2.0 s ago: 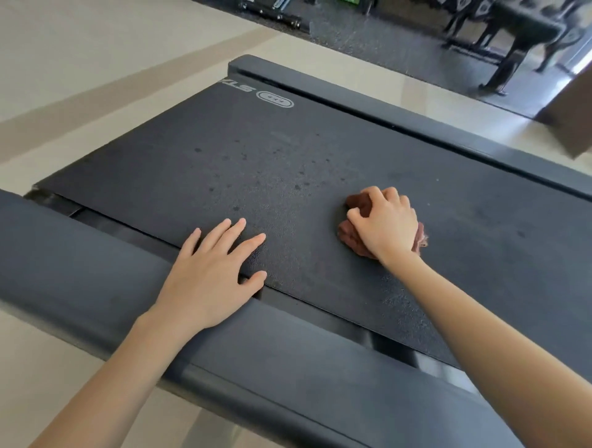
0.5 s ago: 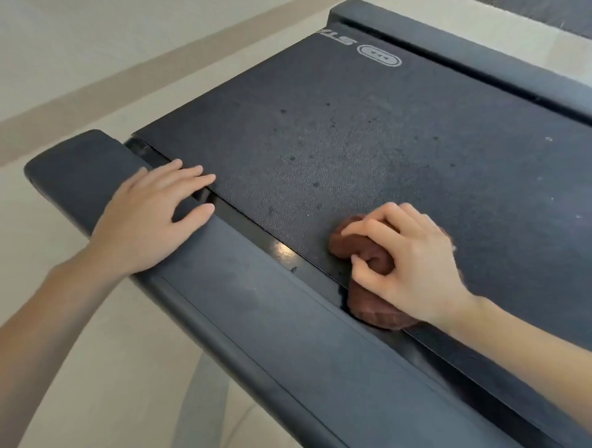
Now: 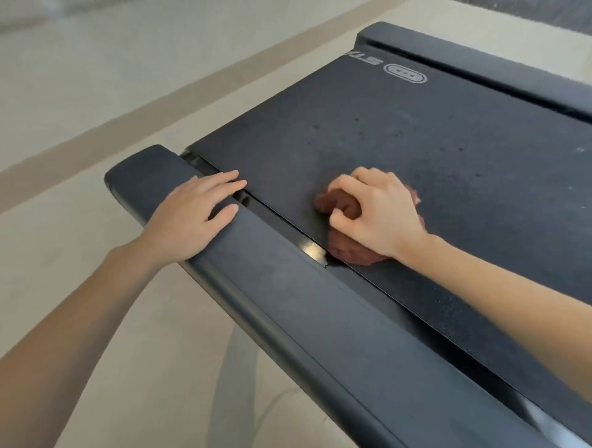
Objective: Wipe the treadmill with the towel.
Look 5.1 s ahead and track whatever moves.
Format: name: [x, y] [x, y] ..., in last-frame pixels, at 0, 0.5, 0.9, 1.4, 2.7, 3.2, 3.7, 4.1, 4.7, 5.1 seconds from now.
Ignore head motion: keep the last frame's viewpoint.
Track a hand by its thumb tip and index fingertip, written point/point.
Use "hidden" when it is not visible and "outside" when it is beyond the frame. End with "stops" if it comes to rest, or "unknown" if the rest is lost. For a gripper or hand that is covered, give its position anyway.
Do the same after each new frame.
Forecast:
reddish-brown towel: [364, 223] [315, 233] [282, 320] [285, 316] [309, 193] [337, 198] [312, 155] [320, 210] [264, 117] [250, 172]
left hand: [233, 200]/[243, 180] [197, 196]/[201, 169] [164, 202]/[179, 180] [176, 200]/[187, 180] [244, 195]/[237, 169] [228, 185]/[230, 156] [204, 156]/[219, 131] [205, 155]/[218, 133] [180, 155]/[193, 139] [165, 150]/[178, 135]
right hand: [335, 206]/[333, 196] [281, 224]/[276, 213] [253, 322]/[233, 306] [256, 316]/[239, 297] [274, 185]/[275, 168] [302, 185]/[304, 171] [288, 140]/[297, 129] [296, 188]/[306, 179] [237, 97]/[250, 91] [220, 172]/[219, 168]

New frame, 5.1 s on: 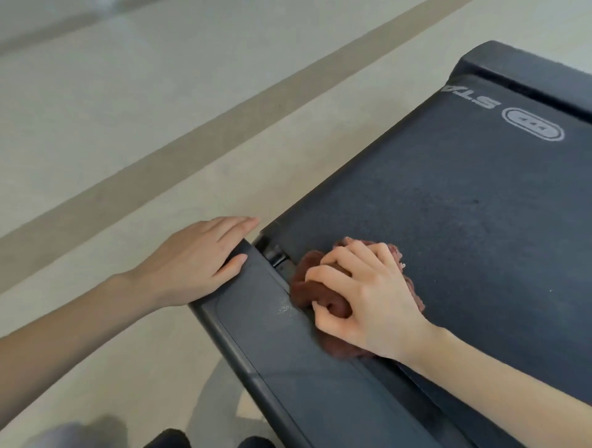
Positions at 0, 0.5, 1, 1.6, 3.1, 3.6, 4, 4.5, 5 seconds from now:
reddish-brown towel: [353, 297] [471, 241] [396, 280] [388, 250] [479, 182] [489, 182] [522, 188] [410, 154] [493, 170]
left hand: [247, 252]/[255, 218] [347, 213]/[366, 180] [352, 215]/[375, 181] [330, 202]/[364, 182] [456, 121]/[477, 140] [455, 120]/[478, 140] [456, 119]/[478, 139] stops
right hand: [317, 296]/[311, 281] [449, 209]/[463, 201] [385, 242]/[403, 238] [381, 212]/[404, 216] [500, 162]/[507, 179] [510, 164]/[516, 177] [545, 164]/[556, 182] [420, 143]/[430, 149] [512, 147]/[529, 160]

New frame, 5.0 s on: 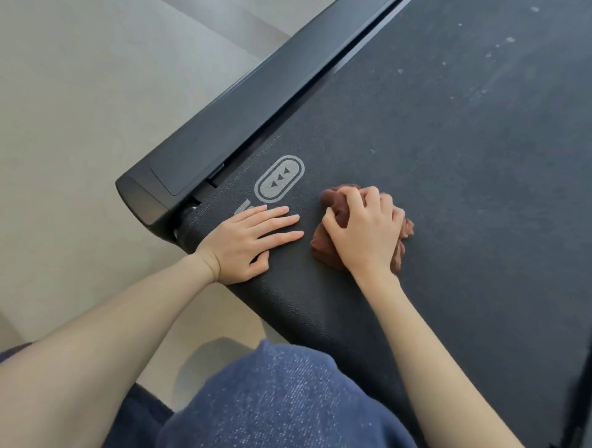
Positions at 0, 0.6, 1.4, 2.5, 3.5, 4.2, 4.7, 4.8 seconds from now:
reddish-brown towel: [359, 231] [326, 222] [263, 244] [278, 213] [267, 209] [264, 202] stops
left hand: [267, 247]/[298, 230] [208, 178]/[230, 156] [190, 172]/[205, 144] [200, 153]/[225, 127] [277, 99]/[296, 80] [272, 92]/[301, 88] [273, 95]/[299, 107] [270, 95]/[296, 109]
right hand: [332, 209]/[343, 198] [297, 200]/[309, 191] [242, 209]/[262, 210] [260, 185]/[275, 183] [265, 178]/[279, 182] [274, 175]/[286, 181] stops

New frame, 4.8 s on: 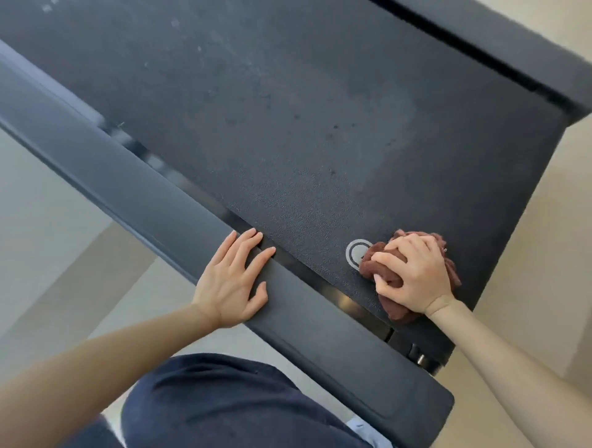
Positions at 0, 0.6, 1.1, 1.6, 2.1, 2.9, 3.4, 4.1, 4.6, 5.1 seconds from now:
reddish-brown towel: [410, 274] [356, 282] [366, 140] [358, 216] [359, 124] [319, 177] [346, 154] [299, 216] [257, 203] [245, 199]
left hand: [263, 281]/[268, 251] [265, 275]/[277, 239] [251, 212]/[266, 184] [251, 217]/[266, 188] [247, 213]/[266, 188] [250, 213]/[267, 187] [245, 221]/[264, 192] [202, 151]/[227, 126] [181, 146]/[215, 124] [175, 144]/[212, 130]
right hand: [377, 268]/[378, 258] [347, 253]/[365, 248] [348, 115]/[362, 113] [336, 200]/[340, 186] [335, 105]/[348, 97] [290, 163]/[299, 150] [324, 128]/[339, 120] [288, 195]/[303, 189] [247, 175]/[264, 168] [234, 187]/[248, 172]

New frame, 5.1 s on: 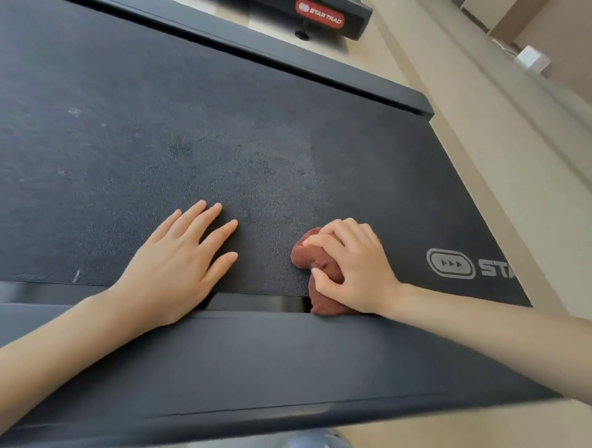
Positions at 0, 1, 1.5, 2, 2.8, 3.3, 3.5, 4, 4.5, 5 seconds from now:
reddish-brown towel: [333, 272] [296, 208] [275, 149] [286, 151] [270, 257] [270, 266] [164, 254] [252, 255] [150, 181] [216, 236]
left hand: [235, 250]/[234, 218] [149, 266]/[146, 222] [141, 266]/[144, 215] [145, 270]/[144, 218] [143, 266]/[147, 225] outside/[13, 229] outside/[12, 227] outside [30, 251]/[15, 196] [65, 277]/[38, 186]
right hand: [315, 266]/[309, 243] [278, 217]/[271, 180] [240, 144]/[255, 123] [255, 140]/[265, 124] [247, 270]/[230, 240] [255, 281]/[231, 247] [127, 268]/[113, 234] [237, 258]/[220, 227] [101, 164]/[116, 141] [188, 229]/[183, 203]

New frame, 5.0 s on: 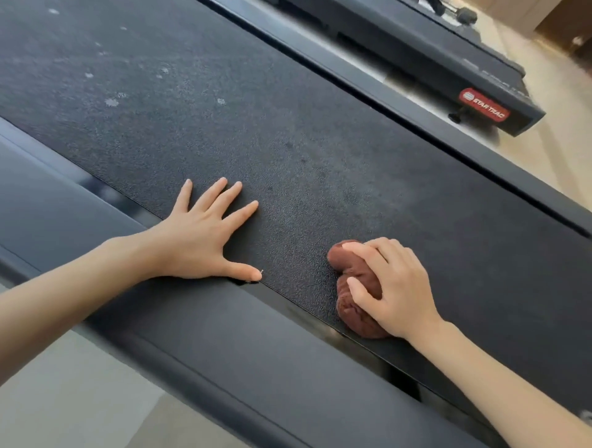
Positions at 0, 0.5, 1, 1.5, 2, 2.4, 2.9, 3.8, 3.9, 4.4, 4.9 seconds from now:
reddish-brown towel: [367, 289] [328, 176] [384, 194] [369, 219] [355, 171] [431, 221] [353, 183] [255, 175] [264, 201] [303, 143] [337, 190]
left hand: [261, 275]/[258, 196] [260, 275]/[261, 196] [262, 252]/[261, 197] [258, 249]/[261, 197] [259, 249]/[261, 200] [287, 218]/[290, 182] [288, 203]/[291, 171] [186, 173]/[190, 139] [185, 172]/[190, 140] [186, 173]/[188, 141] [192, 171]/[189, 140]
right hand: [350, 274]/[346, 247] [308, 157]/[319, 144] [370, 169]/[377, 163] [353, 202]/[352, 188] [340, 151]/[349, 143] [421, 198]/[423, 190] [322, 172]/[337, 153] [221, 165]/[230, 140] [232, 198]/[234, 167] [284, 124]/[298, 113] [325, 183]/[313, 164]

